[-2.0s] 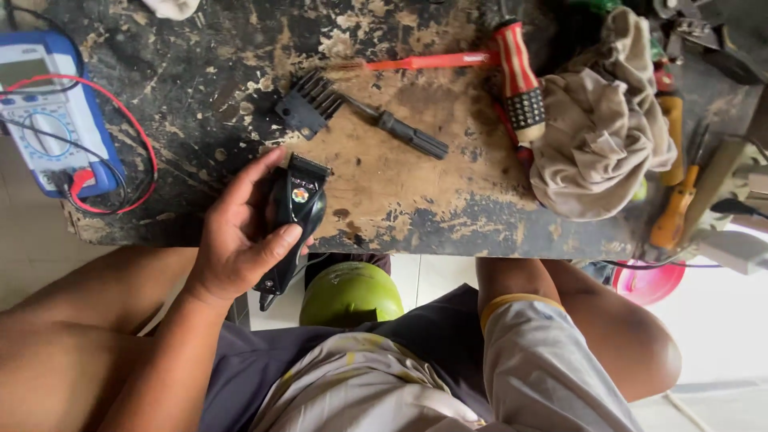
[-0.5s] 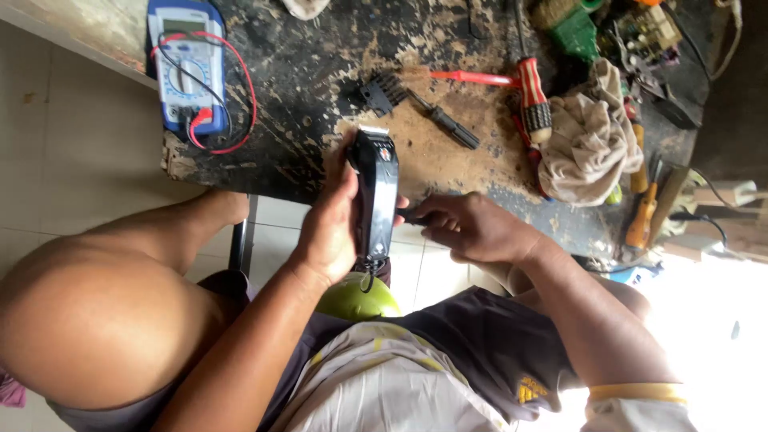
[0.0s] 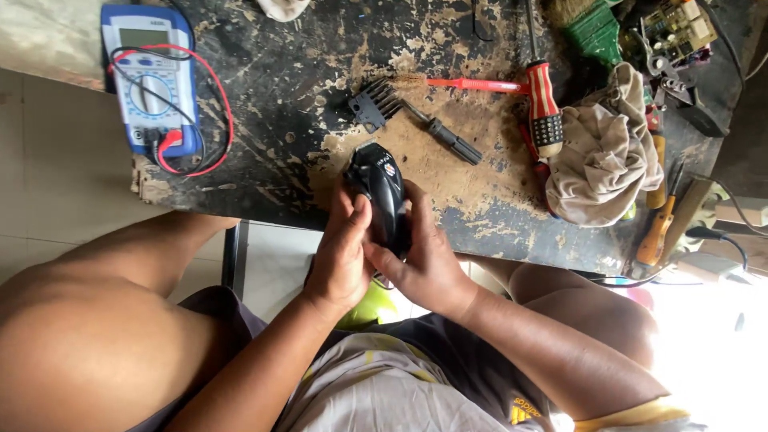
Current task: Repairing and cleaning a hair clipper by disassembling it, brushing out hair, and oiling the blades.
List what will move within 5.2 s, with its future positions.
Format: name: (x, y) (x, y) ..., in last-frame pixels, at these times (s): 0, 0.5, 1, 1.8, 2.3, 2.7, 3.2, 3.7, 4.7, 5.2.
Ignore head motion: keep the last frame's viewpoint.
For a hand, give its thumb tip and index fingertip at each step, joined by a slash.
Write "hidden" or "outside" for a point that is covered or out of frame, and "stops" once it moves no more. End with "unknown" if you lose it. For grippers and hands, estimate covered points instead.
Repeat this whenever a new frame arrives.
left hand: (365, 194)/(355, 158) (364, 175)/(384, 168) (368, 180)/(390, 160) (364, 182)/(388, 163) (360, 184)/(382, 164) (351, 171)/(378, 170) (352, 170)/(378, 177) (352, 172)/(378, 164) (351, 184)/(366, 202) (353, 182)/(365, 202)
right hand: (367, 247)/(396, 180) (377, 240)/(408, 176) (378, 240)/(408, 170) stops

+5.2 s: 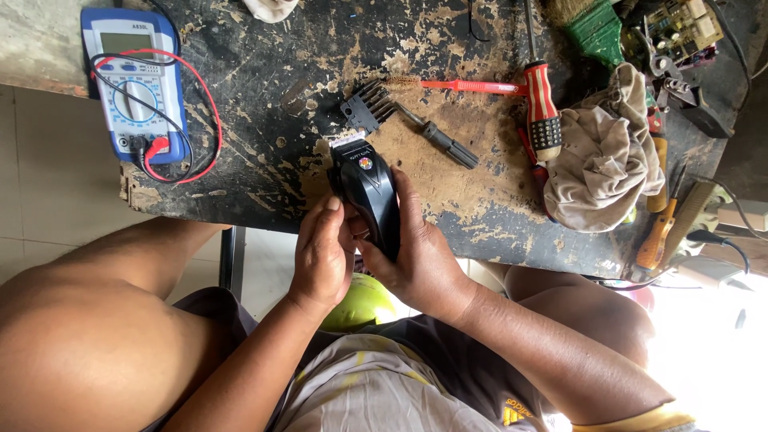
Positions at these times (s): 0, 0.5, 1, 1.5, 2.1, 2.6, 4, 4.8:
black hair clipper: (367, 191) (370, 191) (371, 191) (369, 191) (369, 190) (372, 193) (336, 168) (336, 163)
black-handled screwdriver: (437, 137) (437, 137) (437, 137) (437, 137) (437, 137) (437, 137) (448, 117) (406, 200)
left hand: (342, 190)/(355, 210) (339, 194)/(357, 206) (343, 196)/(356, 212) (340, 194)/(354, 212) (340, 195)/(359, 207) (343, 197)/(349, 157) (314, 148)/(358, 153) (333, 149)/(341, 130)
right hand: (368, 250)/(396, 175) (365, 242)/(391, 168) (364, 243)/(390, 170) (365, 245)/(390, 170) (369, 246)/(391, 166) (366, 250)/(406, 173) (447, 132)/(452, 114) (405, 207)/(394, 191)

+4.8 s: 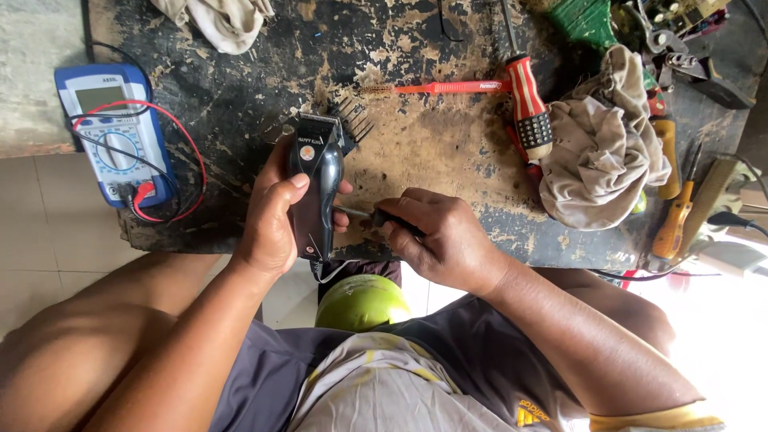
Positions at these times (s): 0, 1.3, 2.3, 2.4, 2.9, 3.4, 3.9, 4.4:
black hair clipper: (314, 186) (327, 194) (358, 180) (358, 180) (359, 180) (360, 166) (330, 163) (328, 159)
black-handled screwdriver: (384, 220) (378, 224) (377, 229) (377, 228) (378, 228) (391, 236) (406, 192) (400, 196)
left hand: (307, 175)/(317, 151) (329, 193)/(318, 149) (368, 185)/(344, 154) (369, 186)/(346, 156) (364, 187)/(348, 159) (339, 183)/(363, 148) (297, 159)/(351, 193) (296, 157)/(349, 202)
right hand: (387, 225)/(375, 209) (373, 236)/(369, 218) (369, 241)/(391, 155) (368, 240)/(390, 156) (370, 240)/(385, 156) (358, 238)/(384, 153) (401, 202)/(397, 174) (398, 200)/(392, 170)

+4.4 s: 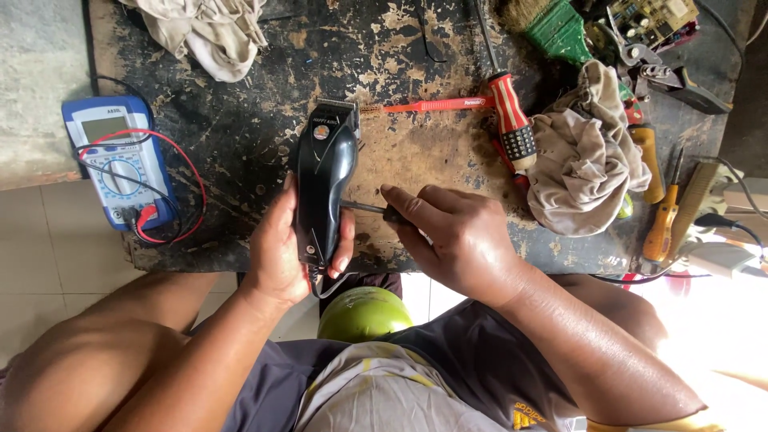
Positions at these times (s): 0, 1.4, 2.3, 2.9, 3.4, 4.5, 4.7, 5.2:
black hair clipper: (324, 180) (335, 199) (336, 202) (354, 191) (334, 195) (320, 184) (322, 182) (326, 185)
black-handled screwdriver: (392, 214) (387, 231) (389, 234) (396, 219) (392, 222) (386, 219) stops
left hand: (294, 179)/(346, 220) (302, 203)/(340, 183) (304, 207)/(343, 203) (324, 231)/(334, 149) (280, 222)/(352, 266) (279, 188)/(330, 240) (285, 192)/(338, 220) (292, 193)/(338, 232)
right hand: (391, 217)/(385, 189) (389, 234)/(389, 247) (388, 238)/(392, 249) (397, 232)/(391, 224) (388, 237)/(388, 221) (383, 227)/(380, 214) (384, 228)/(381, 215) (380, 236)/(381, 218)

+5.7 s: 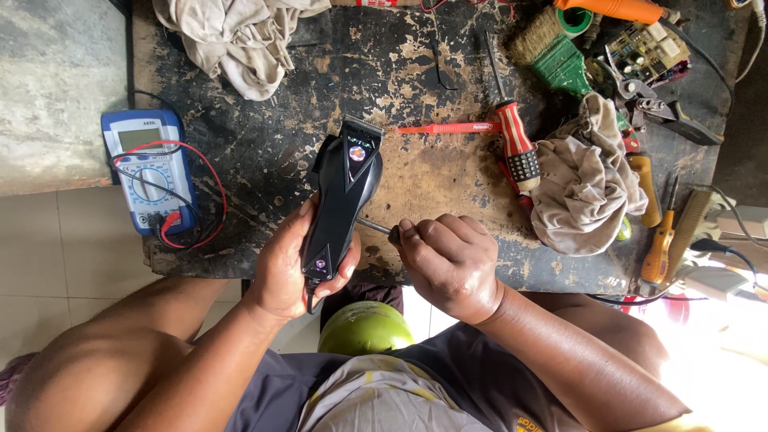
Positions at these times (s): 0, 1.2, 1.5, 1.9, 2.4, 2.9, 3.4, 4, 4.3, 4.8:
left hand: (313, 206)/(351, 240) (308, 211)/(354, 227) (308, 207)/(357, 235) (304, 212)/(347, 222) (309, 219)/(355, 208) (311, 219)/(360, 210) (316, 218)/(361, 211) (318, 220)/(358, 219) stops
right hand: (400, 237)/(400, 243) (395, 233)/(397, 238) (398, 220)/(398, 228) (397, 239)/(391, 222) (395, 248)/(392, 255) (400, 245)/(408, 277) (387, 245)/(396, 240) (403, 230)/(407, 247) (398, 240)/(396, 224) (397, 239)/(399, 232)

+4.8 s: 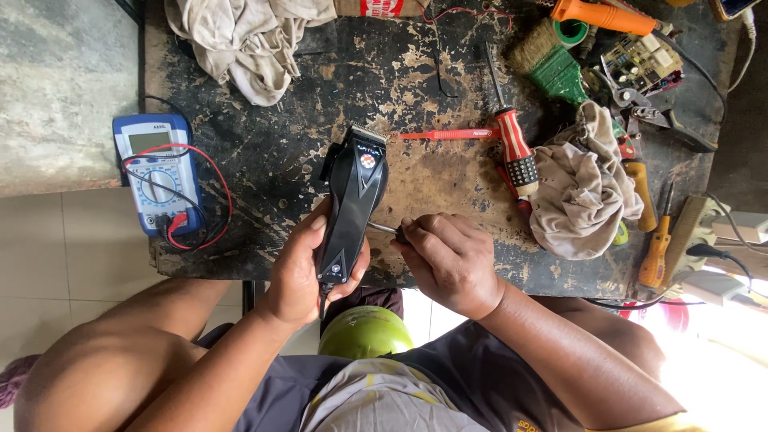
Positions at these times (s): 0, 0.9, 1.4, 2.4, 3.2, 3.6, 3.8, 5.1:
black hair clipper: (353, 204) (351, 202) (353, 204) (353, 205) (355, 208) (357, 210) (360, 208) (366, 194)
black-handled screwdriver: (402, 233) (402, 230) (401, 231) (402, 234) (404, 241) (403, 242) (409, 238) (415, 214)
left hand: (326, 219)/(361, 222) (324, 221)/(363, 202) (326, 222)/(366, 193) (327, 226)/(363, 190) (326, 229)/(366, 193) (329, 231)/(368, 196) (333, 230)/(370, 187) (328, 218)/(358, 171)
right hand: (397, 241)/(399, 235) (398, 239)/(398, 222) (401, 229)/(403, 235) (396, 240)/(396, 226) (400, 237)/(396, 245) (400, 239)/(398, 253) (401, 239)/(394, 247) (396, 219)/(401, 208)

